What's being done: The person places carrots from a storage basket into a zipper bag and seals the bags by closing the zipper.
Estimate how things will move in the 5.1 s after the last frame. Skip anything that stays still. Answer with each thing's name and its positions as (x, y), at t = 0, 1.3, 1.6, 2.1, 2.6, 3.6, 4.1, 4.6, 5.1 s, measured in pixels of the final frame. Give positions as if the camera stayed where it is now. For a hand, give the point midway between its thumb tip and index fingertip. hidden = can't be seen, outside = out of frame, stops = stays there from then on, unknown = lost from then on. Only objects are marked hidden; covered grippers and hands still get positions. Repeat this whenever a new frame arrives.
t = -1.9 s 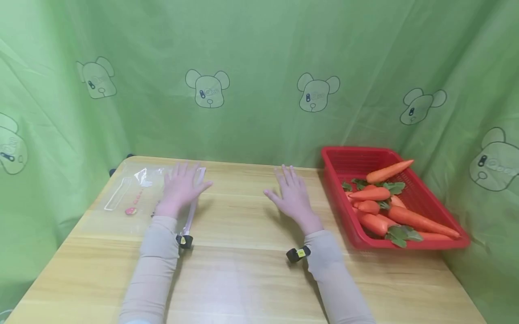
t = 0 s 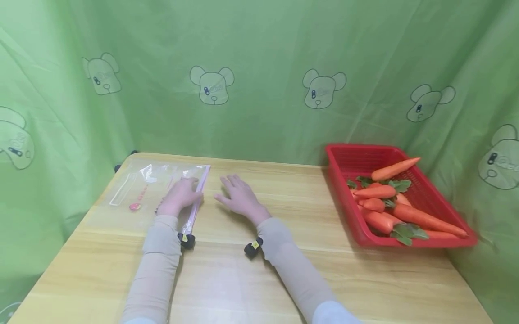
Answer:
clear zipper bag: (154, 195) (162, 190) (166, 187) (173, 174) (179, 169) (171, 178) (183, 171) (196, 173) (202, 175)
left hand: (214, 186) (215, 174) (216, 169) (210, 154) (185, 144) (219, 162) (177, 155) (199, 157) (222, 155)
right hand: (232, 186) (226, 183) (225, 185) (231, 183) (245, 179) (237, 184) (246, 180) (246, 175) (253, 173)

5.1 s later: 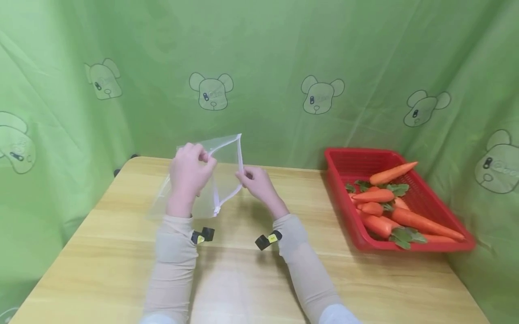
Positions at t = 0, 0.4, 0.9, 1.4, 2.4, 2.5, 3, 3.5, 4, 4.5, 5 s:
clear zipper bag: (202, 179) (207, 188) (211, 187) (217, 188) (222, 187) stops
carrot with leafy top: (371, 209) (371, 209) (371, 209) (371, 209) (371, 209) (371, 209) (371, 209) (371, 206) (376, 203) (387, 193) (401, 182)
left hand: (222, 160) (233, 163) (236, 163) (244, 163) stops
right hand: (252, 177) (260, 180) (282, 173) (308, 167) (366, 178) (368, 182) (375, 196) (371, 207) (384, 194) (409, 179) (437, 171)

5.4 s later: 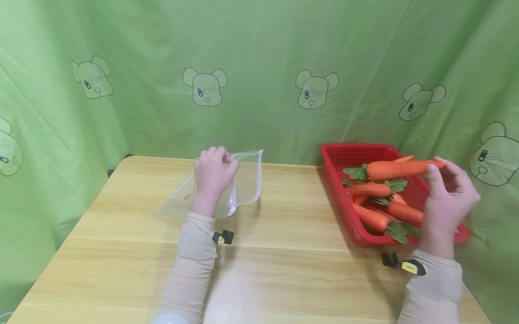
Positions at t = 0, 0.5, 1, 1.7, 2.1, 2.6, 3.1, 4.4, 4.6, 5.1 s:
clear zipper bag: (218, 185) (221, 186) (227, 189) (230, 189) stops
carrot with leafy top: (400, 169) (375, 165) (338, 169) (297, 182) (286, 189) (254, 204) (242, 201) stops
left hand: (244, 162) (246, 162) (253, 163) stops
right hand: (442, 162) (418, 161) (378, 164) (335, 175) (321, 182) (316, 185) (330, 179) (384, 184) (384, 191) (383, 206)

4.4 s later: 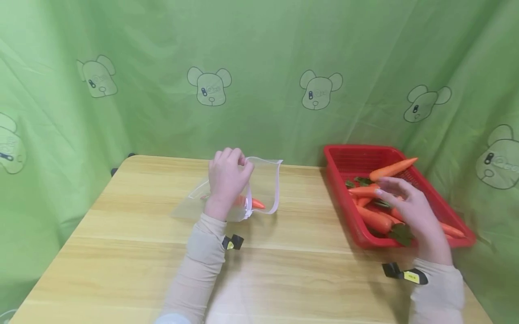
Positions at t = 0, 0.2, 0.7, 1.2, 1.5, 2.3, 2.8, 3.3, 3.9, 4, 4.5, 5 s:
carrot with leafy top: (375, 220) (375, 220) (375, 220) (374, 218) (376, 213) (388, 194) (380, 189) (353, 189) (312, 190) (305, 191) (274, 202) (260, 206)
right hand: (389, 186) (388, 193) (387, 208) (385, 219) (389, 216) (409, 201) (403, 196) (376, 196) (336, 193) (329, 194) (301, 199) (292, 195)

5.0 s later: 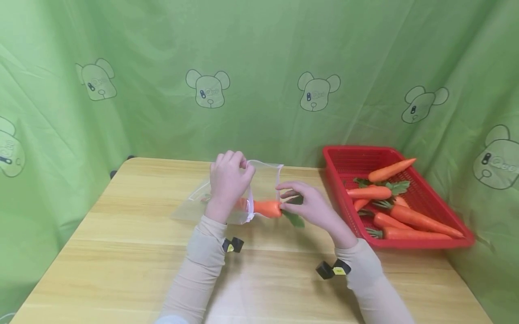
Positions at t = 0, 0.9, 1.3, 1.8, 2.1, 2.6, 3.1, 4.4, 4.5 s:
carrot with leafy top: (258, 207) (256, 208) (250, 206) (241, 202) stops
right hand: (291, 197) (308, 204) (297, 198) (274, 197) (282, 193) (309, 191) (339, 190) (388, 223) (388, 225)

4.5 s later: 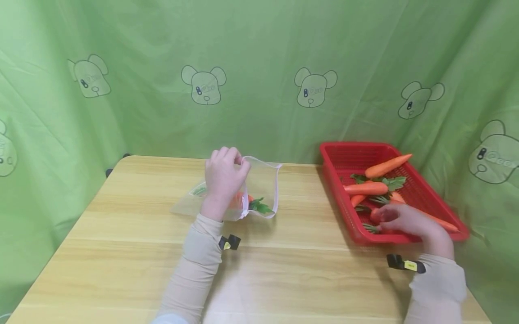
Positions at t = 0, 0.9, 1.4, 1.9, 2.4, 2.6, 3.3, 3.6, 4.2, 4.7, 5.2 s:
carrot with cut green stalks: (394, 231) (397, 221) (399, 209) (400, 197) (399, 191) (393, 190) (367, 186) (349, 186) (299, 180) (280, 178) (267, 183)
right hand: (385, 221) (387, 218) (392, 200) (400, 178) (418, 169) (417, 168) (389, 163) (373, 161) (334, 159) (314, 166) (297, 182)

